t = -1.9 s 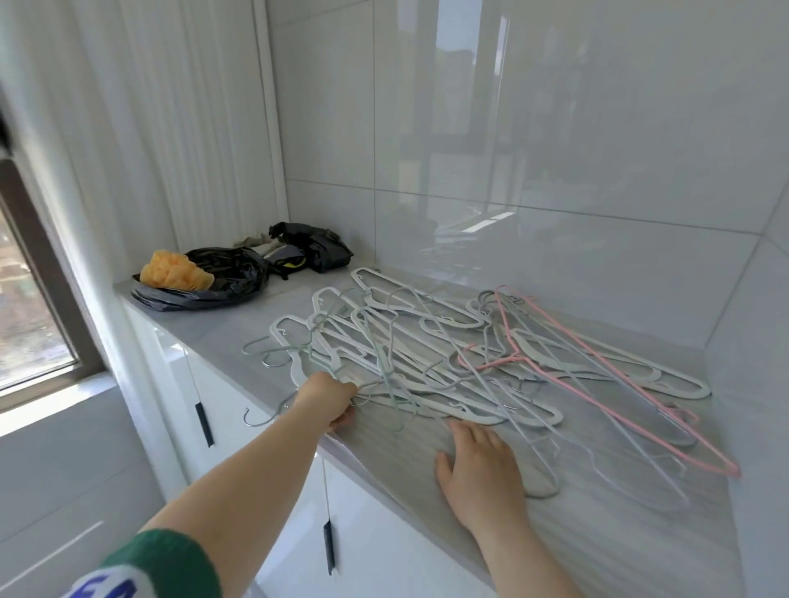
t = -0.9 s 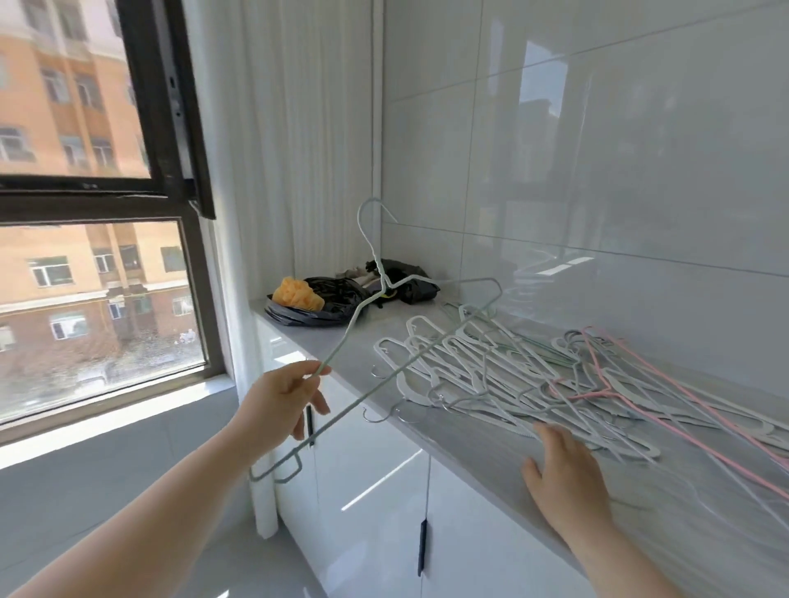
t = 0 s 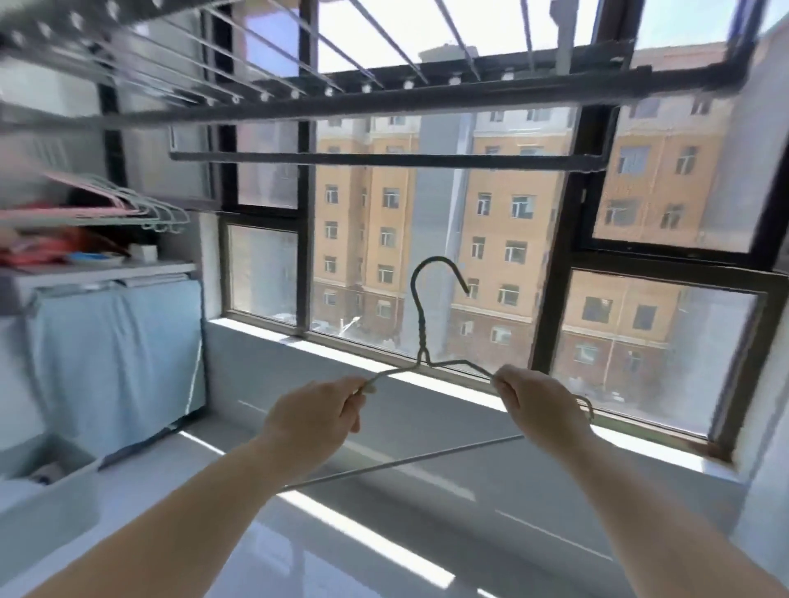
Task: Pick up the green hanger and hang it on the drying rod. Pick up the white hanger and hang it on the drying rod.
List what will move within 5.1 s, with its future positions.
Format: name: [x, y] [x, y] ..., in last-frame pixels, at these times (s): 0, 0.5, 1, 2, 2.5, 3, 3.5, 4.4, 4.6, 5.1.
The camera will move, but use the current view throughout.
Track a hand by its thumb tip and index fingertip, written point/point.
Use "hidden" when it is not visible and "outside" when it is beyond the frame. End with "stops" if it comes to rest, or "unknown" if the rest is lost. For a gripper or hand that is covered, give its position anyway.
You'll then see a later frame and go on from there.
green wire hanger: [423, 407] [83, 272] [8, 196] [66, 195] [58, 196] [7, 186] hidden hidden hidden hidden
left hand: [362, 382]/[378, 379] [16, 239]/[32, 242] outside [40, 175]/[50, 185] [37, 175]/[41, 171] [49, 178]/[56, 165] [289, 273]/[285, 276] outside outside outside
right hand: [494, 370]/[496, 379] [192, 257]/[184, 233] [105, 131]/[88, 112] [142, 141]/[134, 122] [133, 141]/[134, 123] [172, 170]/[156, 144] [397, 265]/[409, 267] unknown

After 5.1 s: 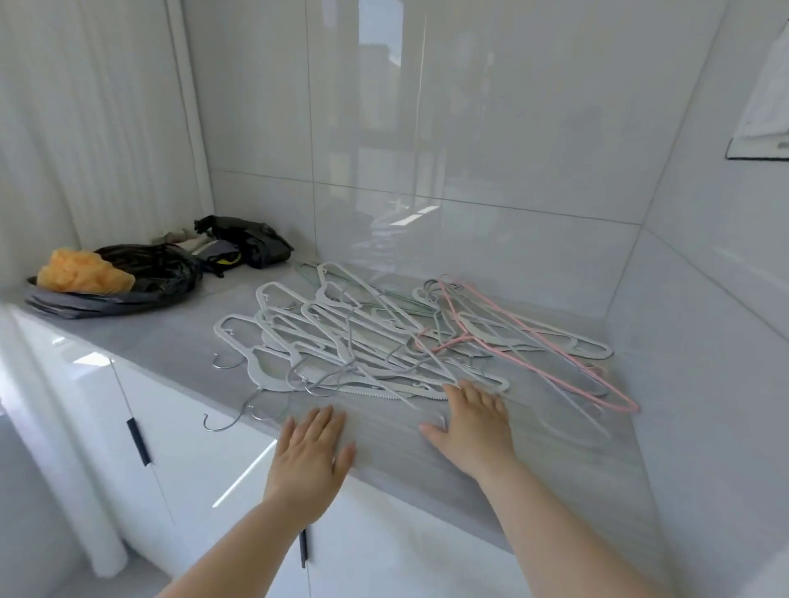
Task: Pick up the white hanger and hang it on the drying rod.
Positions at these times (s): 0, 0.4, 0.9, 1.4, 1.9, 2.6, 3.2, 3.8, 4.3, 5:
white wire hanger: [380, 361] [381, 358] [384, 324] [302, 288] outside hidden hidden hidden hidden hidden
left hand: [340, 455]/[339, 392] [345, 448]/[343, 391] [377, 417]/[349, 396] [315, 341]/[328, 347] unknown
right hand: [420, 413]/[443, 374] [418, 401]/[440, 370] [421, 393]/[446, 352] [339, 386]/[380, 338] outside unknown

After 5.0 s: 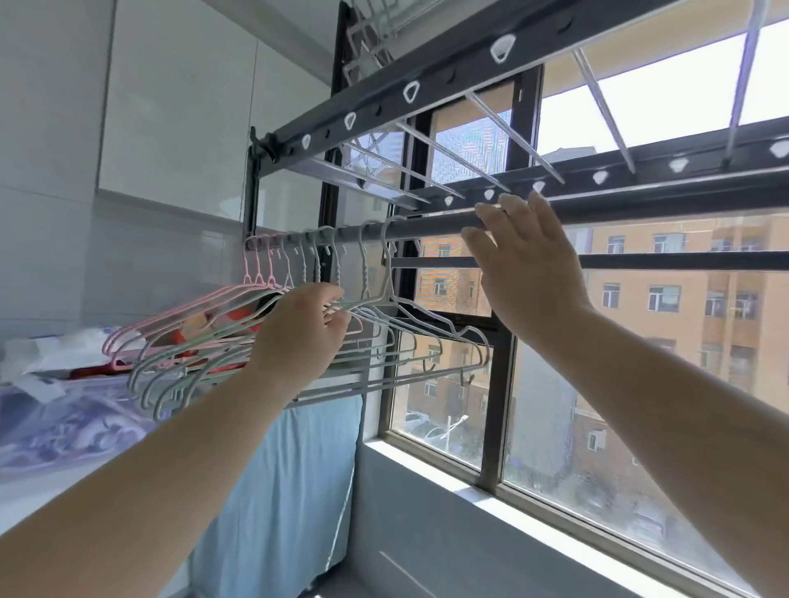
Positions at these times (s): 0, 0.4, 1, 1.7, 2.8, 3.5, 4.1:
left hand: [346, 302]/[340, 278] [389, 350]/[395, 339] outside unknown
right hand: [505, 279]/[492, 257] [515, 344]/[501, 313] unknown

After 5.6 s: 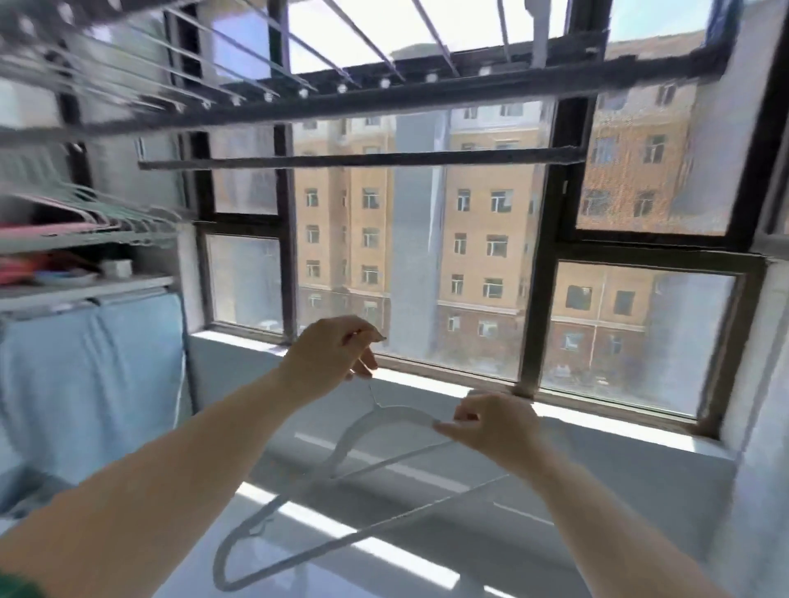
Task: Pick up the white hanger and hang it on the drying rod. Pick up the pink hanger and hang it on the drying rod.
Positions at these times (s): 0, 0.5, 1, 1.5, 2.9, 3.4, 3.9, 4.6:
white plastic hanger with metal hook: [394, 469] [143, 349] [15, 238] [46, 194] [11, 203] hidden hidden hidden
left hand: [373, 330]/[388, 344] [75, 355]/[79, 373] outside outside [71, 208]/[83, 200] [291, 294]/[304, 297] [651, 460]/[672, 484] outside
right hand: [424, 413]/[443, 426] [201, 316]/[219, 328] [96, 158]/[86, 139] [121, 128]/[122, 115] [188, 224]/[174, 199] [368, 289]/[379, 291] outside unknown

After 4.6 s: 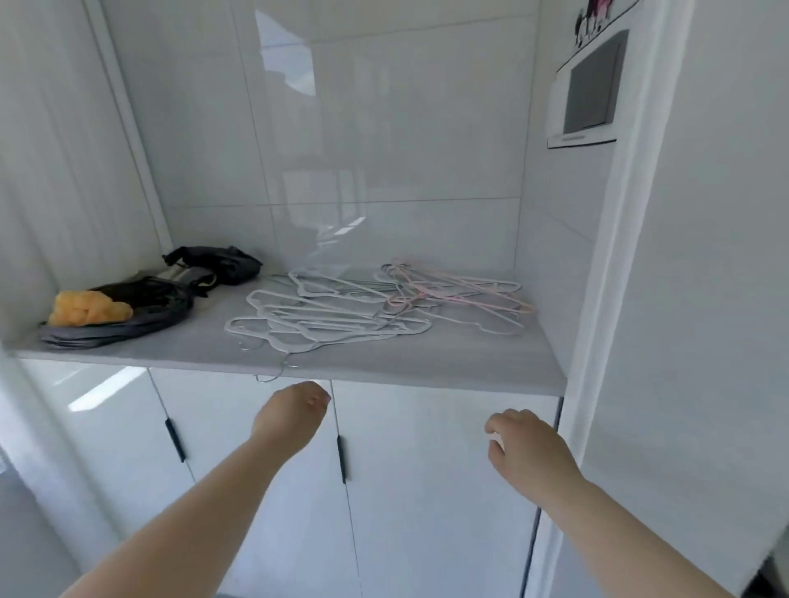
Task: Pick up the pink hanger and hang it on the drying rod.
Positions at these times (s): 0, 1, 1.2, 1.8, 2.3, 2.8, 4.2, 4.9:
pink wire hanger: [446, 292] [453, 277] [447, 278] [422, 269] [370, 254] [337, 306] hidden hidden
left hand: [316, 391]/[327, 396] [412, 301]/[408, 297] [409, 297]/[405, 299] [368, 272]/[369, 277] [309, 249]/[315, 249] [221, 287]/[225, 296] unknown
right hand: [489, 420]/[477, 408] [442, 346]/[441, 354] [444, 344]/[442, 351] [447, 345]/[446, 353] [441, 336]/[432, 325] [317, 276]/[288, 242] unknown

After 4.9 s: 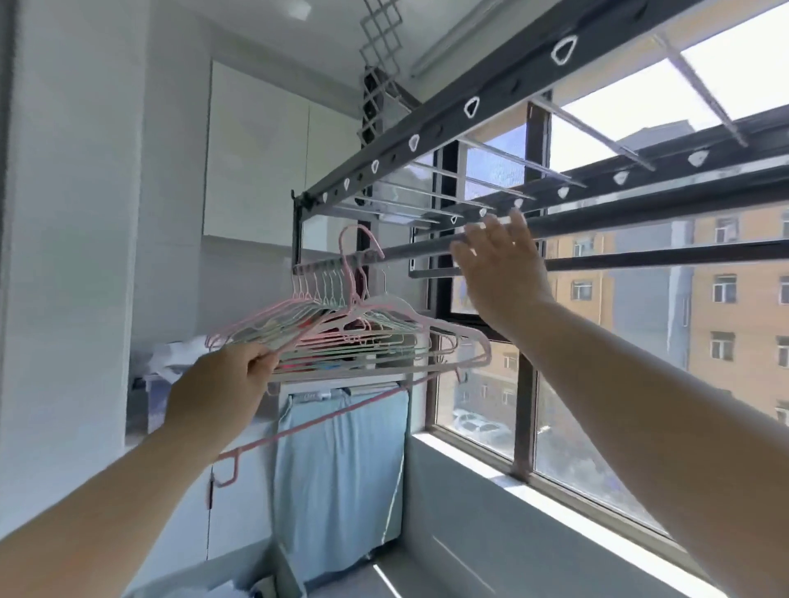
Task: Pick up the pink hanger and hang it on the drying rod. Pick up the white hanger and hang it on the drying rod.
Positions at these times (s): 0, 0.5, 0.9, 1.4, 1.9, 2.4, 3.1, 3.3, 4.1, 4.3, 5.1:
pink wire hanger: [349, 358] [371, 323] [382, 333] [377, 336] [353, 334] hidden hidden hidden hidden hidden hidden
left hand: [267, 341]/[265, 354] [318, 308]/[321, 317] [340, 320]/[345, 325] [348, 329]/[349, 318] [437, 357]/[449, 337] outside unknown
right hand: [471, 268]/[454, 233] [478, 251]/[475, 231] [474, 251]/[469, 220] [504, 288]/[491, 252] [605, 369]/[589, 322] unknown

